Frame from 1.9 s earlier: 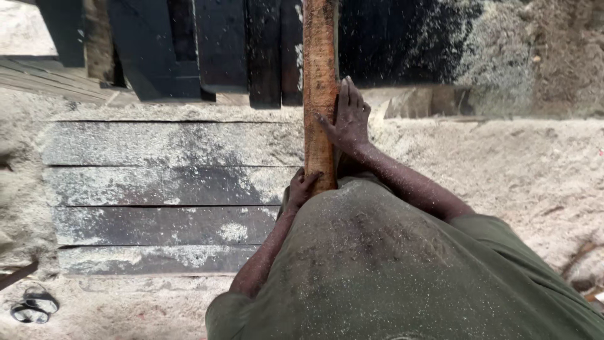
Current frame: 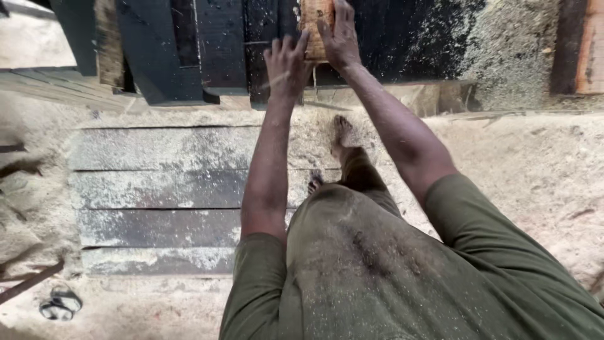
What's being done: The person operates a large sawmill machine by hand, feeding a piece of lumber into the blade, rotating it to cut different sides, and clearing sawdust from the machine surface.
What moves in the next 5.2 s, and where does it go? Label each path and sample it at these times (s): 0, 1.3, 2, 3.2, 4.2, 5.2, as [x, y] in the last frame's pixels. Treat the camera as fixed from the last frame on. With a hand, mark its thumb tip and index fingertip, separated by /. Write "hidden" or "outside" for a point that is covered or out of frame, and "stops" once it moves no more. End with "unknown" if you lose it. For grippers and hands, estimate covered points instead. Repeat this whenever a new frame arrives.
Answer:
narrow orange-brown lumber piece: [318, 30] outside outside outside [329, 166] [318, 114]
left hand: [322, 56]/[309, 15] [247, 37]/[211, 44] [241, 52]/[205, 48] [246, 37]/[204, 29] [327, 250]/[321, 241] [316, 159]/[300, 151]

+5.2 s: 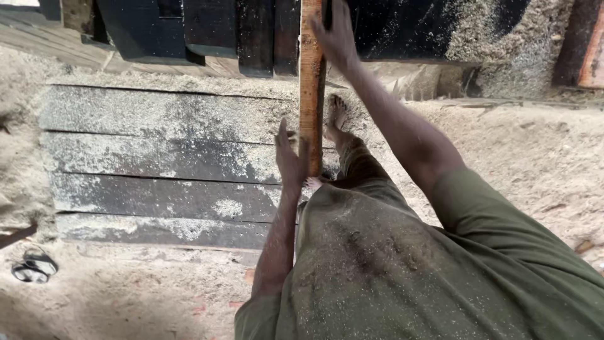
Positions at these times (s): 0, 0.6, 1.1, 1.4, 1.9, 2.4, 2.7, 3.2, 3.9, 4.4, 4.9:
narrow orange-brown lumber piece: [311, 87] [312, 47] [321, 0] [325, 8] [325, 8] hidden hidden hidden hidden hidden hidden
reddish plank with dark bark edge: [583, 45] [583, 45] [583, 45] [583, 45] [551, 47] [518, 49] [497, 50] [434, 106] [439, 132] [431, 135] [351, 89]
left hand: [306, 137]/[290, 127] [316, 119]/[312, 108] [323, 55]/[305, 29] [302, 183]/[281, 181] [287, 191]/[279, 191] [295, 195]/[286, 196] [294, 185]/[285, 185] [309, 194]/[299, 190] outside/[500, 320] [427, 188]/[415, 159] [320, 102]/[348, 100]
right hand: [298, 18]/outside [303, 42]/[328, 8] unknown

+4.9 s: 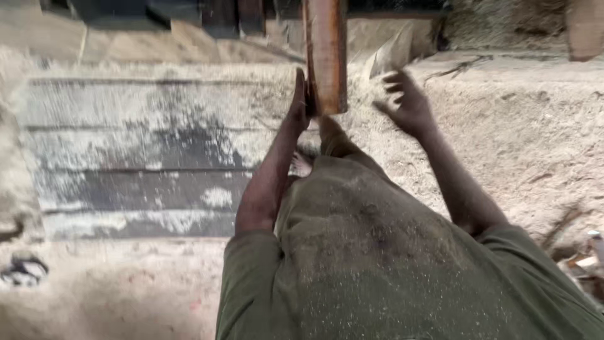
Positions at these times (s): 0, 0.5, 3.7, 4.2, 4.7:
reddish plank with dark bark edge: [326, 57] [322, 66] hidden hidden outside
left hand: [290, 63]/[321, 64] [323, 74]/[317, 78] outside outside [267, 9]/outside
right hand: [368, 104]/[385, 68] [313, 30]/outside outside unknown

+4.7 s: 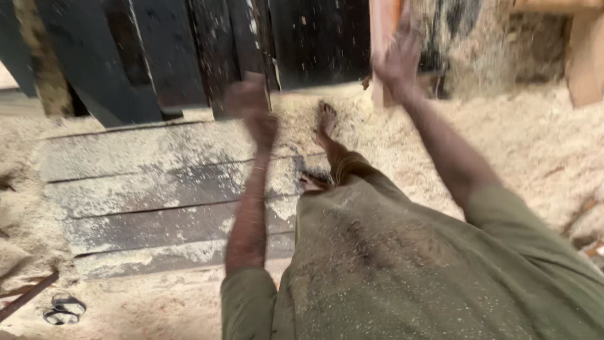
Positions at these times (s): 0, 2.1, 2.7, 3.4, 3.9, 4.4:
reddish plank with dark bark edge: [385, 45] [285, 75] [279, 27] hidden hidden [391, 44]
left hand: [271, 90]/[253, 71] [297, 128]/[286, 102] [251, 55]/[206, 33] [235, 62]/[200, 47] [233, 62]/[198, 48] [259, 69]/[228, 51]
right hand: [364, 28]/outside [280, 80]/[292, 48] [333, 26]/outside [347, 42]/[361, 12] unknown

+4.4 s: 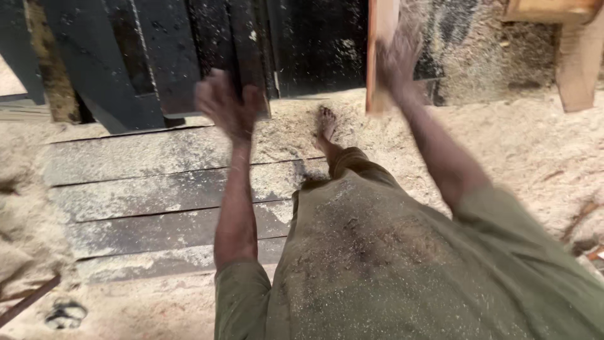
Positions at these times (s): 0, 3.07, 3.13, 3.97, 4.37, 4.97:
reddish plank with dark bark edge: [382, 52] [273, 71] stops
wide golden wood slab: [552, 10] hidden hidden hidden [530, 5] outside
left hand: [254, 77]/[225, 61] [277, 125]/[241, 114] [285, 151]/[256, 141] [307, 129]/[288, 119] [418, 73]/[399, 53] outside
right hand: [369, 13]/outside [346, 97]/[356, 60] [353, 112]/[364, 76] [515, 45]/[582, 29] outside/[578, 5] outside

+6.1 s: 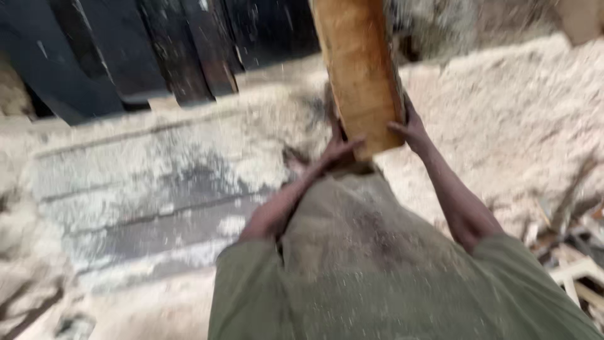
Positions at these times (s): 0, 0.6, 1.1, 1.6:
wide golden wood slab: [359, 76] [303, 93] [274, 93] [265, 69]
left hand: [368, 134]/[342, 100] [290, 126]/[288, 115] [262, 133]/[255, 125] [254, 98]/[225, 95]
right hand: [380, 122]/[398, 85] [316, 103]/[342, 61] [266, 70]/[293, 25] [260, 46]/outside

